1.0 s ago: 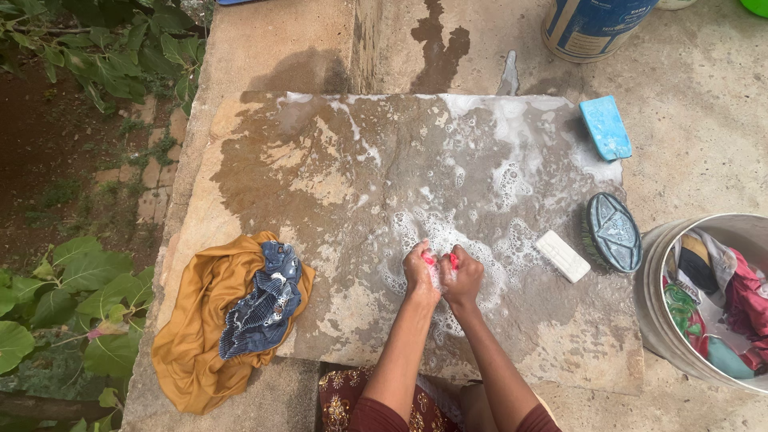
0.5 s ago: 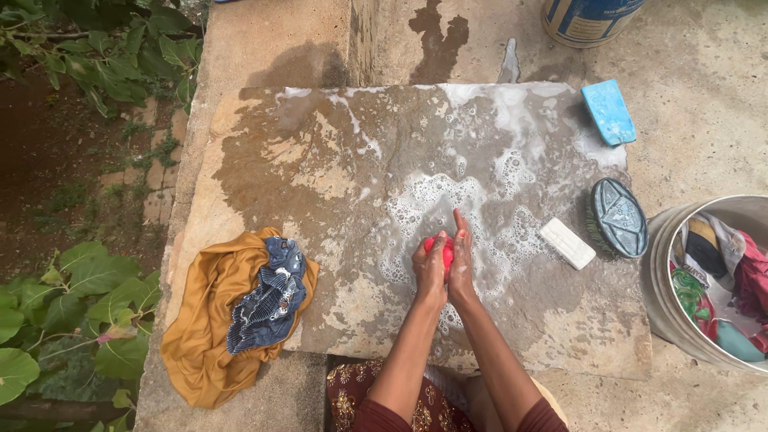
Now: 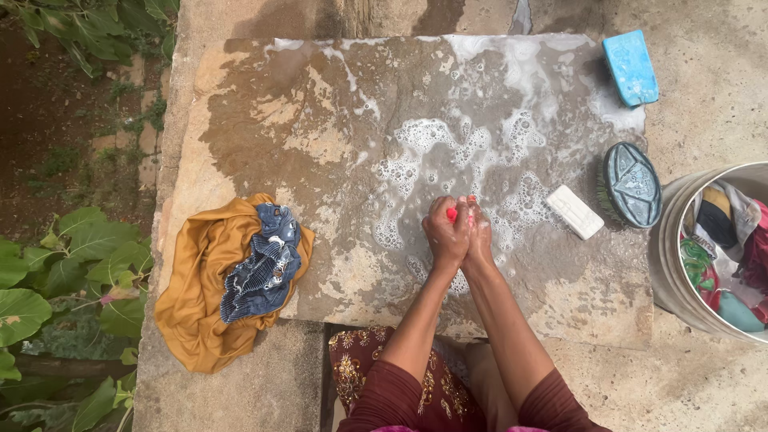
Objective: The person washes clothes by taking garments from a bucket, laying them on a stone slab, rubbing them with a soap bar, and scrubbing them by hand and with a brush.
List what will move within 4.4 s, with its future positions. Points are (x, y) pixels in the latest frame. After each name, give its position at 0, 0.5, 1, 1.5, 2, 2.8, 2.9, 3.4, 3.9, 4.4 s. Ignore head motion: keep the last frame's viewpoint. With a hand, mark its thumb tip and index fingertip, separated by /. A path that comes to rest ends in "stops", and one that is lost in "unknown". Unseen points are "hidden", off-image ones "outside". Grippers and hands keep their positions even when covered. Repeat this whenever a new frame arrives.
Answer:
small red cloth: (452, 215) (431, 207) (415, 201) (400, 195) (367, 196) (392, 204) (395, 198) (394, 169) (400, 203) hidden
left hand: (469, 207)/(466, 205) (443, 210)/(448, 212) (384, 192)/(395, 186) (374, 191)/(391, 176) (353, 205)/(364, 190) (383, 207)/(391, 195) (385, 206)/(393, 194) (398, 196)/(402, 181) (412, 186)/(416, 197) (448, 200)/(463, 203)
right hand: (472, 201)/(460, 202) (436, 237)/(444, 227) (444, 315)/(425, 283) (427, 196)/(423, 165) (375, 178)/(367, 151) (476, 207)/(530, 197) (475, 168)/(526, 165) (473, 75)/(488, 56) (426, 187)/(416, 192) (436, 226)/(442, 217)

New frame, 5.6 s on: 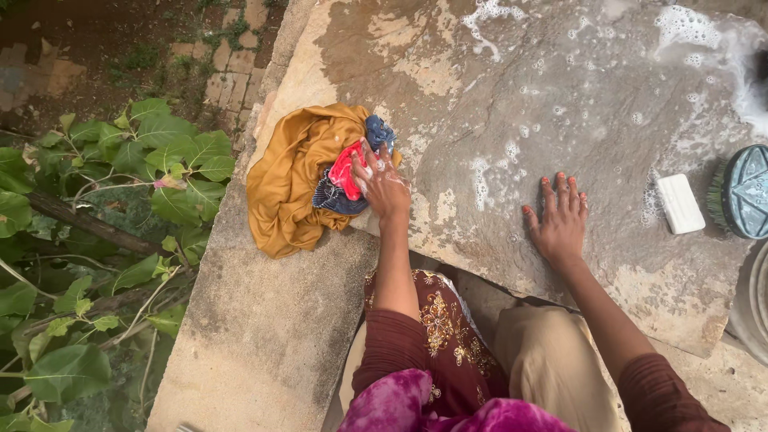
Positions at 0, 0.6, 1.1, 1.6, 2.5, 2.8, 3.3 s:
small red cloth: (349, 169) (398, 193) (401, 184) (437, 195) stops
blue denim striped garment: (350, 174) (374, 155) stops
green and red patterned garment: outside outside outside outside (676, 273) (691, 283) (673, 292)
left hand: (398, 177)/(378, 144) (424, 201)/(407, 176) (431, 187)/(415, 166) (489, 198)/(481, 186) (666, 314)/(690, 292) (653, 310)/(662, 290) (653, 307)/(653, 289)
right hand: (527, 209)/(547, 180) (523, 211)/(543, 183) (522, 210)/(542, 184) (578, 222)/(585, 219) (641, 289)/(638, 294) (685, 279)/(691, 271) (683, 273)/(724, 268)

